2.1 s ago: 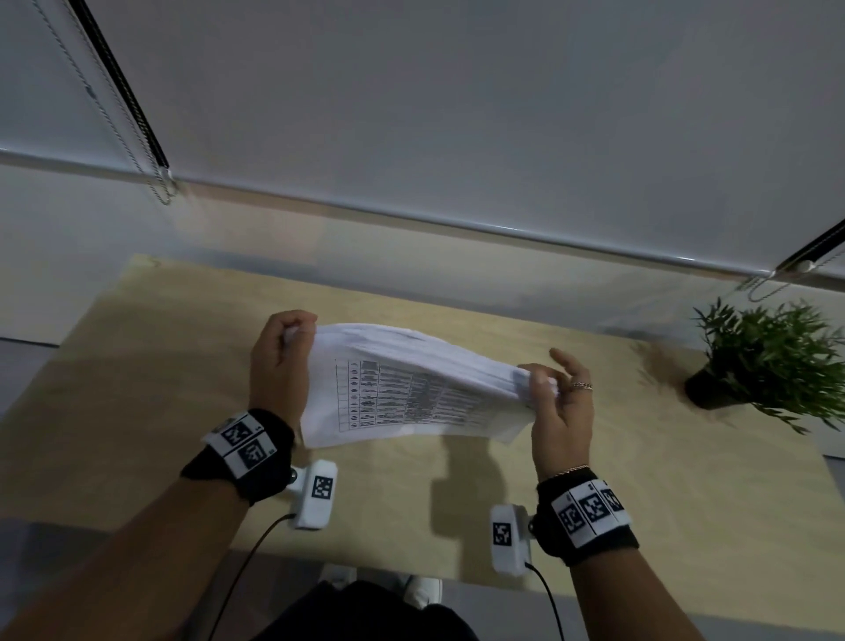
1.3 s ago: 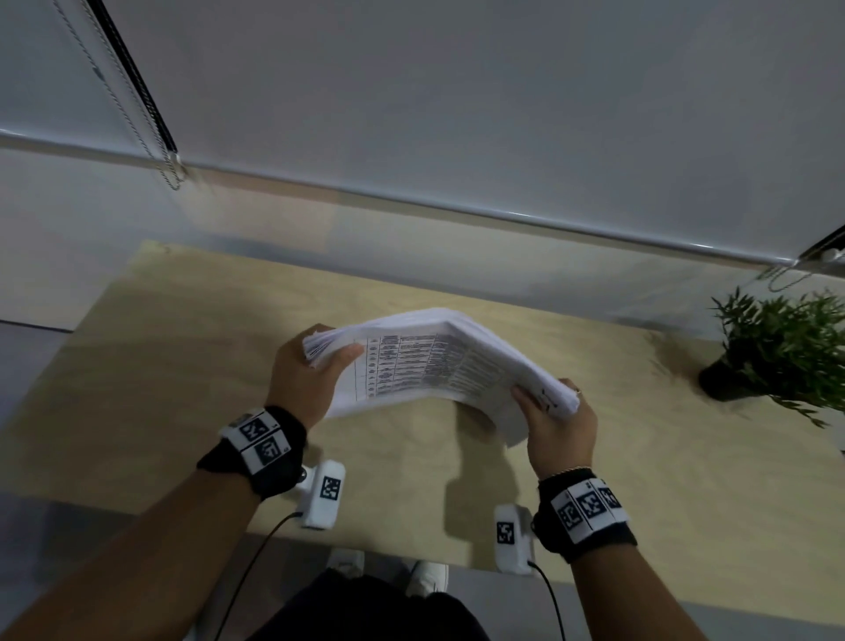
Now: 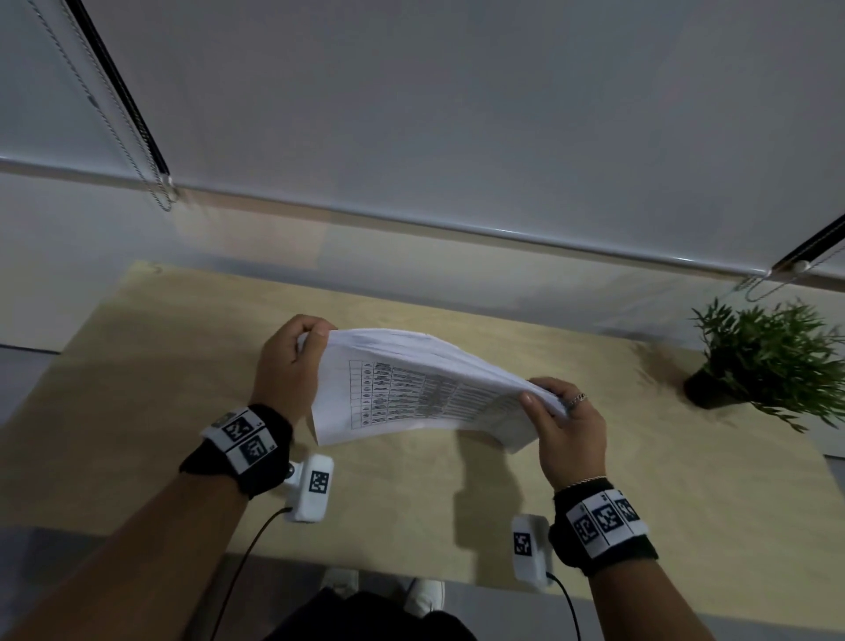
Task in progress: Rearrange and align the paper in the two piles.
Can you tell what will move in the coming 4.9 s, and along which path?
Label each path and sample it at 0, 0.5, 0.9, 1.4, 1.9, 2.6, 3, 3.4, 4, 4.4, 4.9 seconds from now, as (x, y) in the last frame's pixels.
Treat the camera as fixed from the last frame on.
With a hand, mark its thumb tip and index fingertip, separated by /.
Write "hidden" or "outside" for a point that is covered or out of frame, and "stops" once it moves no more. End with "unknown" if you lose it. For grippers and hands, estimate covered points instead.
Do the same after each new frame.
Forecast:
stack of printed white paper: (425, 385) (435, 366) (447, 315) (436, 345) (439, 352) (440, 349) (442, 351) (443, 361) (446, 362) stops
left hand: (320, 327)/(330, 336) (443, 328)/(420, 319) (393, 313)/(387, 298) (362, 332)/(361, 315) (366, 277)/(365, 244) (340, 278)/(349, 252) (389, 344)/(352, 297) (387, 357)/(378, 327) (401, 365)/(398, 351) (387, 328)/(370, 290) (371, 283)/(390, 280)
right hand: (523, 397)/(530, 384) (513, 318)/(538, 282) (515, 334)/(514, 334) (491, 353)/(498, 337) (530, 307)/(523, 306) (480, 350)/(520, 314) (477, 363)/(492, 339) (475, 384)/(494, 361) (478, 382)/(496, 360) (486, 366)/(515, 333) (547, 322)/(559, 312)

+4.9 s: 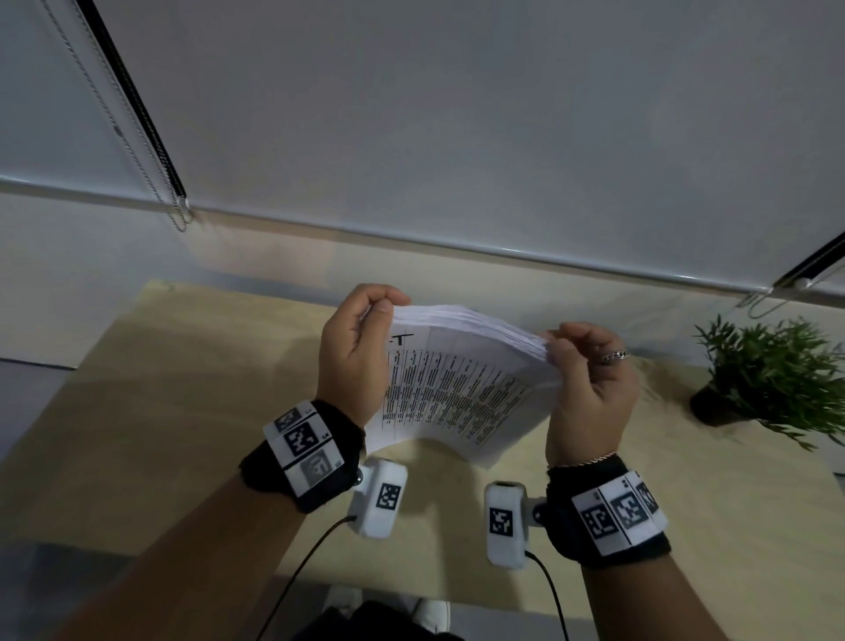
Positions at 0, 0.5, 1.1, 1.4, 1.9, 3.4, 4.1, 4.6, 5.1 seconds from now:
stack of printed white paper: (457, 383) (453, 384) (457, 372) (419, 434) (418, 437) (409, 376) (408, 448) (409, 439) (416, 389)
left hand: (382, 304)/(401, 300) (419, 341)/(395, 324) (397, 378)/(391, 359) (390, 403)/(375, 402) (371, 424)/(368, 419) (317, 339)/(314, 322) (333, 403)/(323, 392) (323, 415)/(320, 411) (327, 385)/(310, 362)
right hand: (552, 341)/(564, 331) (509, 378)/(527, 366) (481, 404)/(493, 391) (467, 446)/(479, 419) (467, 451)/(470, 447) (506, 381)/(524, 356) (488, 440)/(501, 420) (497, 445)/(498, 438) (500, 413)/(520, 396)

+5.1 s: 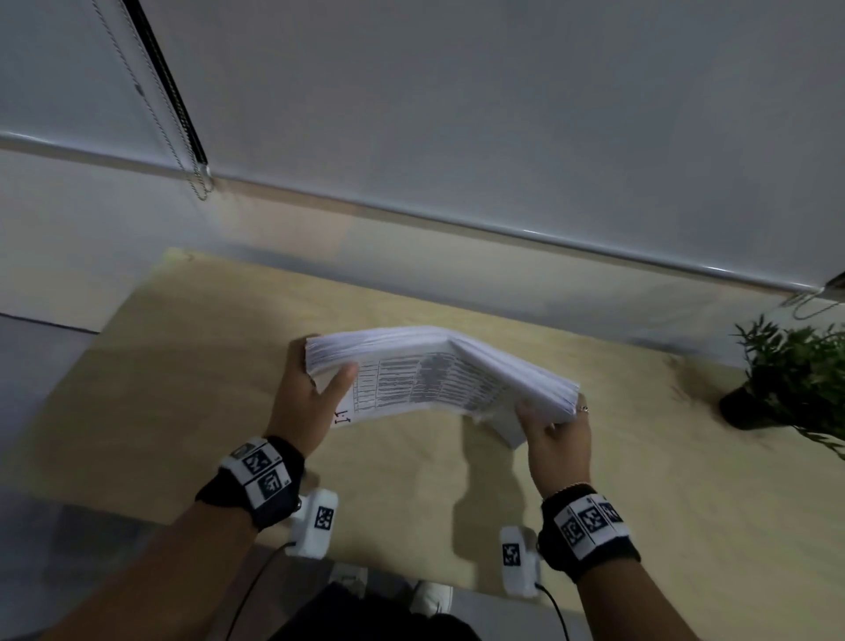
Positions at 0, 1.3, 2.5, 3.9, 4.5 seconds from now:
stack of printed white paper: (438, 375) (366, 391) (341, 319) (308, 370) (305, 353)
left hand: (347, 366)/(330, 342) (284, 366)/(280, 368) (248, 346)/(244, 337) (197, 374)/(209, 360) (197, 361)/(197, 353)
right hand: (523, 405)/(546, 389) (469, 404)/(465, 380) (423, 366)/(439, 349) (396, 399)/(399, 388) (396, 386)/(398, 365)

